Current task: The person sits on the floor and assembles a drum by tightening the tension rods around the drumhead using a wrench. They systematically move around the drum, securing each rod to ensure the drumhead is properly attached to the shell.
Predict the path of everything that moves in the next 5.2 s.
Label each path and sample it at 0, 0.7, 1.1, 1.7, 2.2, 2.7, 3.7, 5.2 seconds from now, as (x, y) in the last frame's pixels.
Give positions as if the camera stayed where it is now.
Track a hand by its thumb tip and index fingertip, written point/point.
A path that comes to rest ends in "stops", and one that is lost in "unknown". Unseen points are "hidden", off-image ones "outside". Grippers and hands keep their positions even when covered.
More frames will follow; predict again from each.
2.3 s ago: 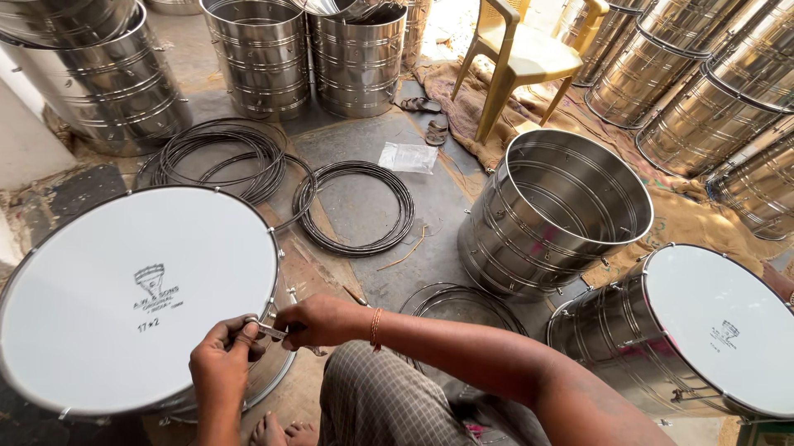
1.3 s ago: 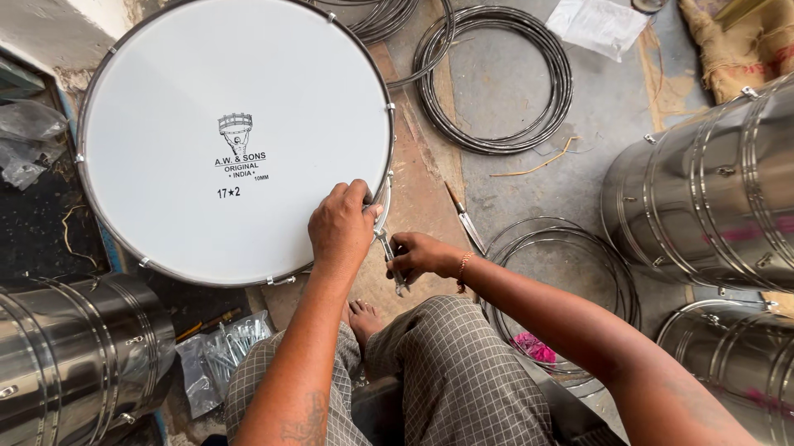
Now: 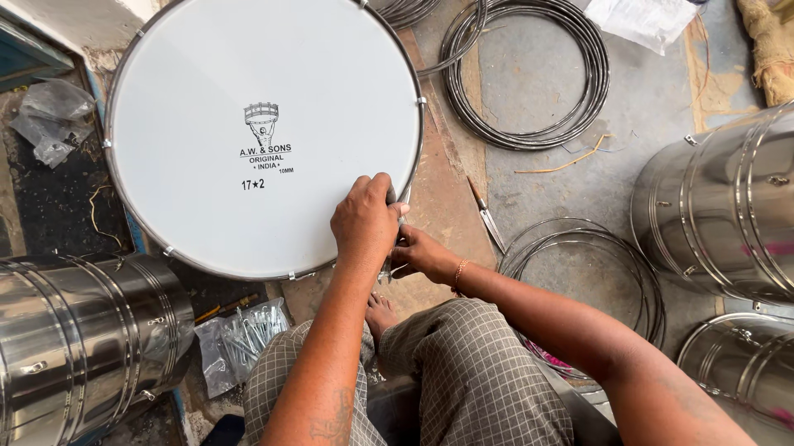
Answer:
steel drum with white printed drumhead: (264, 134) (258, 137) (256, 136) (255, 136) (255, 142) (248, 156) (255, 157) (260, 138)
small steel wrench: (392, 255) (427, 252) (391, 261) (431, 234) (400, 242) (452, 189) (465, 180) (411, 229)
left hand: (406, 205)/(384, 197) (404, 207)/(384, 198) (403, 211)/(382, 203) (399, 215)/(379, 204) (398, 216)/(381, 207) (256, 194)/(231, 174) (369, 247)/(349, 243) (395, 219)/(380, 215)
right hand: (389, 250)/(385, 242) (429, 260)/(432, 257) (379, 246)/(375, 246) (431, 239)/(434, 239) (396, 245)/(391, 249) (454, 200)/(465, 204) (463, 185)/(458, 181) (393, 230)/(403, 225)

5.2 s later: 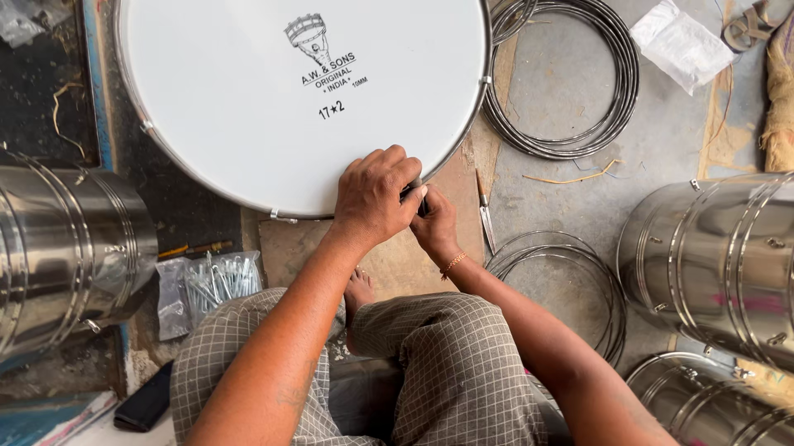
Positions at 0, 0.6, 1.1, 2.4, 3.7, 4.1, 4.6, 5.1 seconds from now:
small steel wrench: (422, 206) (420, 203) (419, 203) (437, 212) (405, 246) (380, 249) (422, 229) (426, 233)
left hand: (420, 189)/(408, 181) (418, 189)/(407, 183) (415, 189)/(405, 182) (405, 175)/(400, 169) (412, 186)/(398, 179) (411, 188)/(397, 181) stops
right hand: (403, 202)/(414, 200) (402, 201)/(416, 196) (402, 198)/(415, 195) (425, 232)/(434, 219) (403, 246)/(403, 242) (385, 222)/(378, 224) (417, 226)/(421, 237) (423, 251)/(426, 241)

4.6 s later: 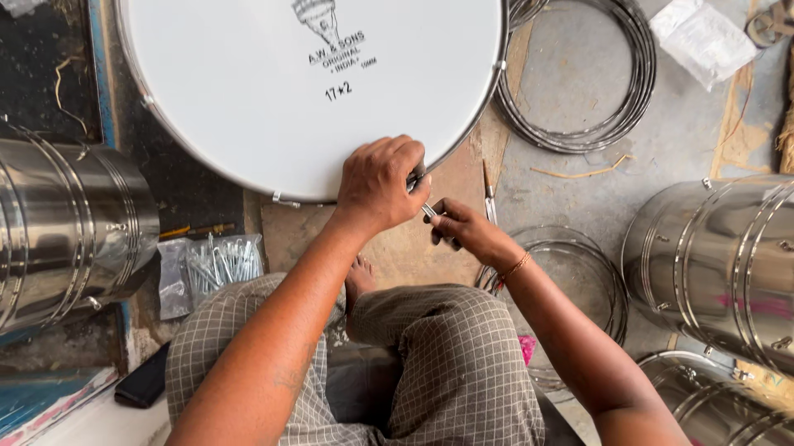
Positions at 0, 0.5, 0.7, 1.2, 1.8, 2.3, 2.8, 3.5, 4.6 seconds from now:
steel drum with white printed drumhead: (311, 50) (310, 44) (314, 50) (315, 53) (311, 51) (311, 56) (310, 52) (310, 45) (349, 61)
small steel wrench: (435, 219) (439, 223) (395, 243) (438, 197) (387, 243) (440, 196) (389, 246) (449, 199) (556, 29)
left hand: (423, 175)/(410, 166) (421, 174)/(409, 169) (425, 177)/(411, 169) (426, 177)/(410, 171) (422, 179)/(409, 167) (422, 178)/(407, 175) (419, 180)/(406, 174) (425, 180)/(412, 174) (318, 206)/(310, 213)
right hand: (430, 216)/(434, 228) (435, 241)/(438, 232) (390, 240)/(388, 229) (438, 196)/(434, 203) (386, 227)/(381, 218) (444, 192)/(448, 210) (390, 234)/(384, 223) (449, 201)/(451, 206) (534, 51)/(552, 50)

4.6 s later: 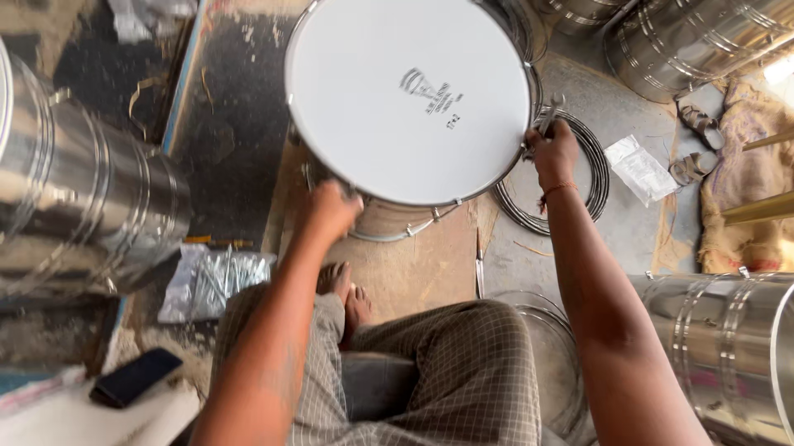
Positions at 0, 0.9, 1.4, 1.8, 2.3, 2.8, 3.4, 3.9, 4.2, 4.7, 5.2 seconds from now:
steel drum with white printed drumhead: (409, 99) (392, 77) (385, 77) (386, 77) (381, 77) (384, 80) (385, 82) stops
small steel wrench: (546, 120) (411, 241) (409, 238) (457, 208) (427, 242) (443, 220) (417, 238) (454, 204) (447, 231) (404, 239) (453, 210)
left hand: (359, 198)/(349, 203) (454, 186)/(444, 169) (451, 184)/(443, 166) (454, 186)/(446, 168) (455, 184)/(445, 164) (451, 187)/(442, 167) (453, 188)/(445, 168) (456, 191)/(445, 171) (453, 187)/(443, 166) (450, 188)/(441, 168) (457, 186)/(445, 167)
right hand: (530, 131)/(541, 133) (404, 222)/(398, 219) (402, 217)/(393, 216) (456, 206)/(449, 209) (424, 250)/(422, 245) (444, 221)/(433, 225) (409, 242)/(409, 237) (448, 205)/(447, 212) (448, 240)/(445, 242) (404, 222)/(395, 225) (449, 208)/(450, 219)

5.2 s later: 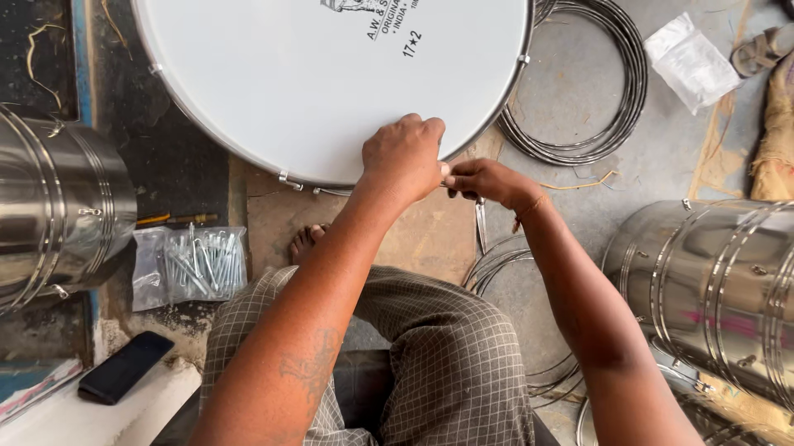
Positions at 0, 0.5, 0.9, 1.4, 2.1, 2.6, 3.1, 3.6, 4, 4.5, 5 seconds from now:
steel drum with white printed drumhead: (333, 40) (328, 44) (328, 39) (324, 40) (329, 39) (327, 28) (336, 50) (378, 48) (340, 13) (357, 1) outside
small steel wrench: (454, 181) (392, 222) (449, 173) (405, 219) (381, 225) (443, 164) (496, 223) (551, 129) (530, 162) (378, 209) (421, 166)
left hand: (446, 168)/(429, 143) (435, 172)/(422, 150) (437, 171)/(424, 147) (430, 168)/(420, 143) (433, 173)/(419, 152) (433, 173)/(420, 151) (193, 80)/(136, 57) (259, 133)/(236, 120) (394, 166)/(384, 149) (423, 160)/(417, 145) (423, 157)/(411, 146)
right hand: (448, 180)/(451, 191) (388, 203)/(383, 205) (449, 174)/(454, 181) (396, 228)/(395, 219) (387, 207)/(381, 207) (445, 164)/(449, 168) (489, 227)/(488, 220) (530, 133)/(540, 131) (517, 164)/(523, 162) (374, 204)/(376, 193) (434, 162)/(434, 169)

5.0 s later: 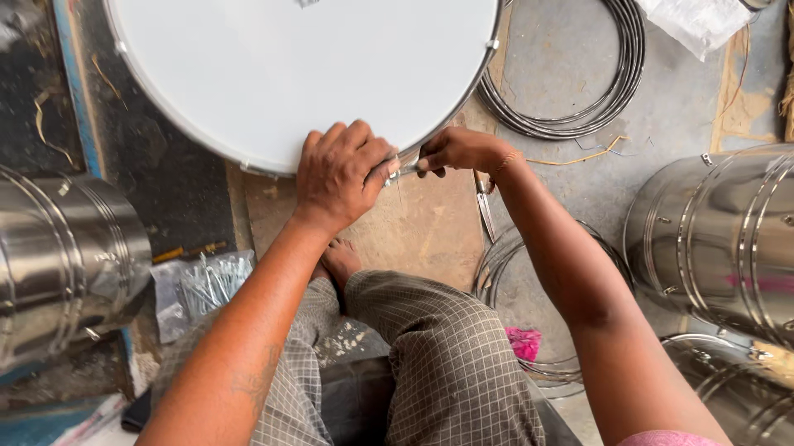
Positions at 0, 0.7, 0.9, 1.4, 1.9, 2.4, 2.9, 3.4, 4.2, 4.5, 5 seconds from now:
small steel wrench: (411, 170) (373, 205) (407, 189) (399, 221) (414, 172) (394, 221) (416, 171) (384, 213) (401, 225) (372, 209) (427, 185)
left hand: (398, 165)/(385, 157) (379, 167)/(387, 156) (379, 161)/(385, 157) (381, 166)/(388, 157) (378, 167)/(383, 161) (382, 166)/(383, 158) (377, 170)/(383, 165) (377, 173)/(381, 159) (374, 167)/(378, 154) (371, 173)/(377, 157) (372, 164)/(376, 157)
right hand: (423, 163)/(425, 170) (369, 205)/(363, 203) (410, 191)/(403, 193) (397, 232)/(397, 229) (411, 173)/(415, 179) (389, 235)/(391, 229) (419, 171)/(422, 179) (377, 222)/(377, 212) (399, 231)/(398, 230) (368, 205)/(370, 208) (429, 192)/(427, 197)

